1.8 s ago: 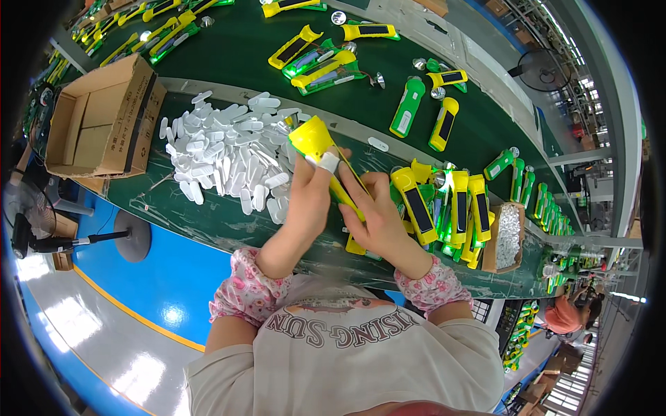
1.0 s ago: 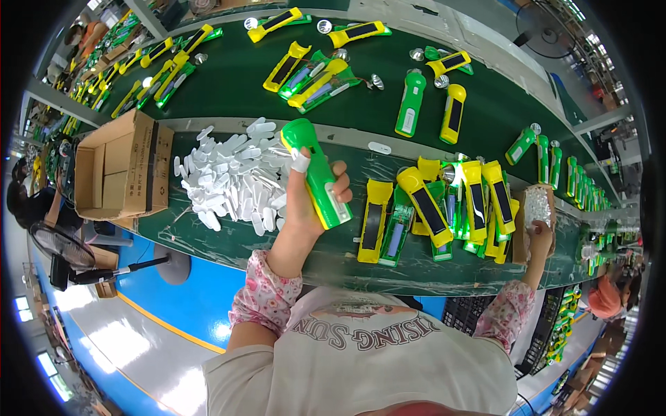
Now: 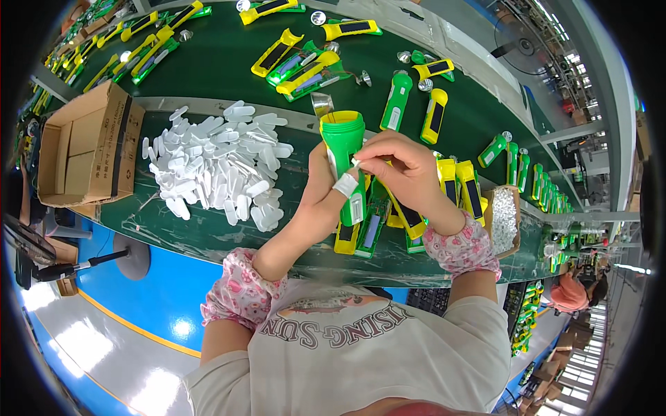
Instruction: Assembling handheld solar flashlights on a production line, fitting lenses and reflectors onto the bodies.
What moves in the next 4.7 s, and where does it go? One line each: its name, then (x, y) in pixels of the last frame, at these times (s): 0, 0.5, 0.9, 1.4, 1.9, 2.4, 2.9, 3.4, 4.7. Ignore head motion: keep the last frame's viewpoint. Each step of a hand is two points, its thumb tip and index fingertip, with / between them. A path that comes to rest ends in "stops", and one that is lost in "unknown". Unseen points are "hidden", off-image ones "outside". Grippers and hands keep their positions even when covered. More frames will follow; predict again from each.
green and yellow solar flashlight: (347, 164) (362, 153) (379, 101) (381, 91) (393, 103) stops
green and yellow solar flashlight: (433, 68) (433, 68) (439, 72) (417, 75) (207, 162) (234, 175) (295, 162) (305, 159) (305, 175)
white oval lens: hidden hidden hidden hidden hidden (303, 157) (328, 172) (314, 187) (312, 156)
left hand: (351, 173)/(340, 139) (364, 167)/(355, 133) (384, 91)/(380, 86) (385, 87)/(391, 104) (177, 161)/(206, 145) (210, 176)/(234, 160) (266, 165)/(294, 142) (303, 192)/(295, 146) (288, 157)/(301, 145)
right hand: (364, 166)/(360, 156) (369, 159)/(388, 136) (457, 78)/(453, 55) (436, 106)/(443, 82) (307, 171)/(295, 149) (310, 162)/(312, 152) (332, 170)/(328, 161) (331, 195)/(331, 170) (340, 215)/(332, 176)

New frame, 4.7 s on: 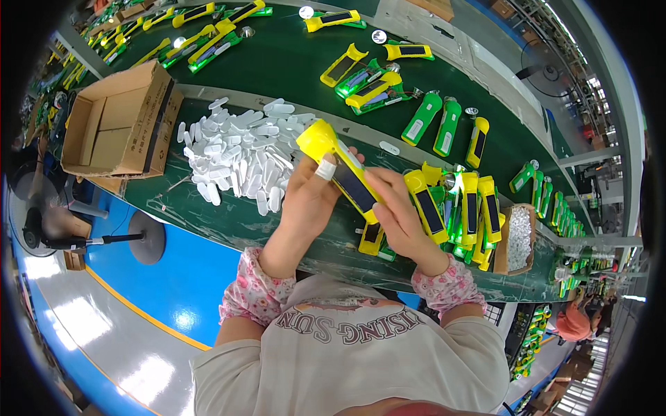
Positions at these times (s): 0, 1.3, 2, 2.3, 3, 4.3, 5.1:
green and yellow solar flashlight: (341, 172) (393, 184) (345, 123) (298, 63) (316, 71) stops
green and yellow solar flashlight: (376, 92) (376, 92) (376, 92) (382, 100) (342, 135) (346, 168) (349, 163)
white oval lens: (349, 155) (373, 167) hidden hidden hidden hidden hidden
left hand: (327, 153)/(338, 145) (380, 175)/(386, 159) (345, 111)/(346, 98) (303, 52)/(301, 55) (346, 133)/(357, 119) (316, 148)/(350, 137) (327, 147)/(343, 140)
right hand: (369, 213)/(366, 175) (403, 186)/(404, 178) (384, 115)/(391, 100) (400, 113)/(386, 87) (376, 115)/(368, 88) (347, 174)/(339, 164) (369, 195)/(374, 158)

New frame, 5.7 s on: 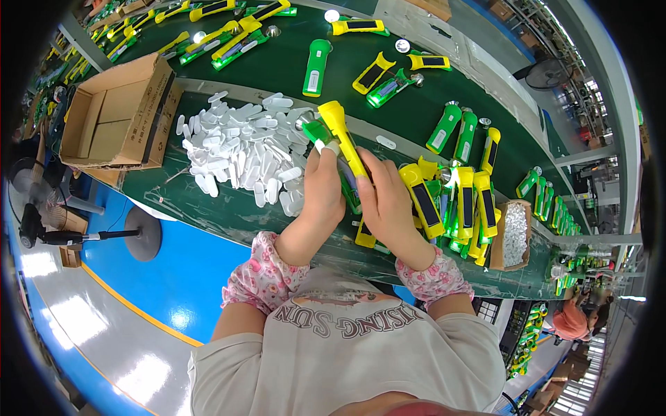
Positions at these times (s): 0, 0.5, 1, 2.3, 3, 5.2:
green and yellow solar flashlight: (339, 154) (336, 153) (327, 151) (359, 163) (360, 172) (358, 81)
green and yellow solar flashlight: (429, 61) (429, 61) (429, 61) (429, 61) (429, 61) (286, 168)
small white switch button: hidden hidden hidden (389, 174) (367, 164) hidden
left hand: (329, 143)/(340, 139) (335, 139)/(340, 131) (338, 142)/(344, 148) (351, 146)/(360, 140) (357, 171)/(357, 150) (285, 172)/(296, 156)
right hand: (362, 181)/(363, 153) (359, 193)/(355, 157) (511, 223)/(511, 217) (391, 176)/(396, 173) (374, 166)/(377, 160) (314, 205)/(324, 159)

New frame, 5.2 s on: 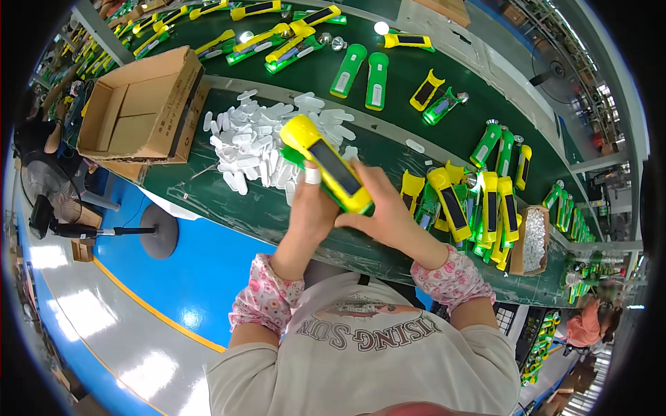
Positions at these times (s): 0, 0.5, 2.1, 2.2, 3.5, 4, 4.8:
green and yellow solar flashlight: (326, 164) (305, 165) (385, 151) (387, 151) (395, 156) (385, 155) (420, 173)
white oval lens: hidden (355, 162) hidden hidden (373, 151) hidden hidden
left hand: (322, 169)/(330, 155) (283, 156)/(309, 152) (357, 144)/(377, 140) (357, 143)/(374, 140) (365, 149)/(374, 143) (350, 133)/(366, 136) (403, 182)/(397, 152)
right hand: (349, 203)/(361, 157) (355, 160)/(359, 148) (407, 177)/(408, 148) (411, 173)/(412, 146) (391, 203)/(383, 177) (426, 166)/(425, 156) (415, 178)/(417, 172)

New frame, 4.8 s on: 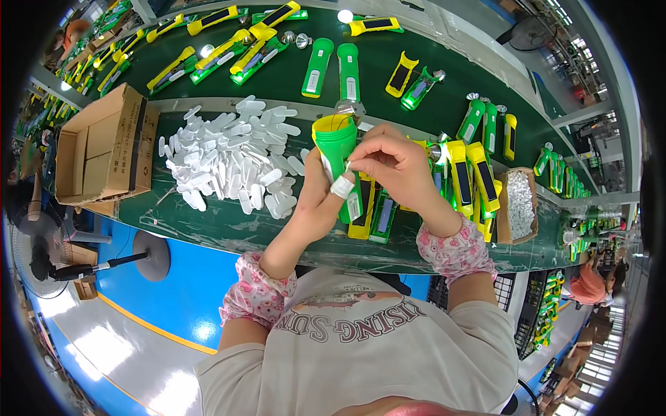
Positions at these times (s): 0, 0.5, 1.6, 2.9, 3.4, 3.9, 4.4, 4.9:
green and yellow solar flashlight: (339, 166) (352, 178) (463, 108) (473, 114) stops
green and yellow solar flashlight: (410, 82) (410, 82) (435, 79) (221, 164) (303, 163) (340, 174) (328, 156) (319, 152)
white oval lens: hidden hidden hidden (312, 157) (318, 139) (324, 146) (331, 154) (324, 156)
left hand: (345, 173)/(334, 141) (352, 175)/(354, 156) (433, 109)/(412, 71) (202, 146)/(234, 136) (294, 136)/(323, 131) (319, 156)/(343, 124) (310, 146)/(328, 130) (302, 140)/(315, 133)
right hand: (356, 166)/(356, 160) (370, 131)/(350, 129) (456, 112)/(460, 111) (311, 160)/(315, 149) (333, 145)/(317, 129) (350, 161)/(342, 162) (348, 164)/(357, 108) (353, 173)/(349, 144)

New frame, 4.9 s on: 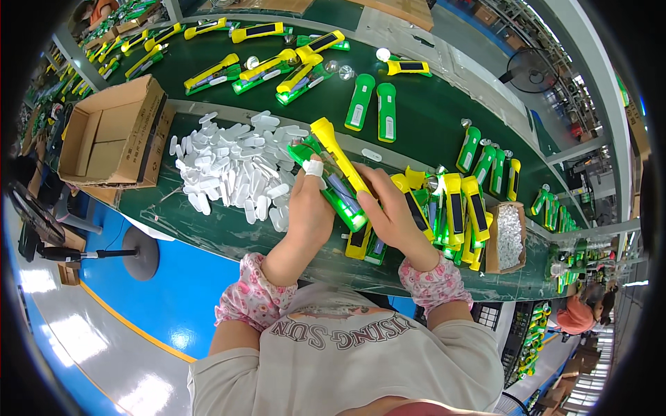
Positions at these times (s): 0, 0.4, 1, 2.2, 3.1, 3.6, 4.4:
green and yellow solar flashlight: (334, 172) (335, 177) (332, 180) (294, 155) (420, 176) (444, 139) (442, 130)
green and yellow solar flashlight: (409, 68) (409, 68) (409, 68) (409, 68) (409, 68) (409, 68) (441, 75)
white oval lens: (334, 177) (328, 178) (320, 180) hidden (403, 163) hidden hidden
left hand: (314, 160)/(326, 155) (328, 168)/(333, 155) (329, 193)/(335, 160) (276, 141)/(300, 143) (415, 178)/(414, 153) (449, 126)/(447, 125) (444, 109)/(436, 116)
right hand: (359, 195)/(357, 168) (360, 195)/(357, 167) (344, 211)/(348, 172) (505, 234)/(507, 233) (432, 173)/(432, 167) (469, 104)/(472, 98) (453, 93)/(452, 76)

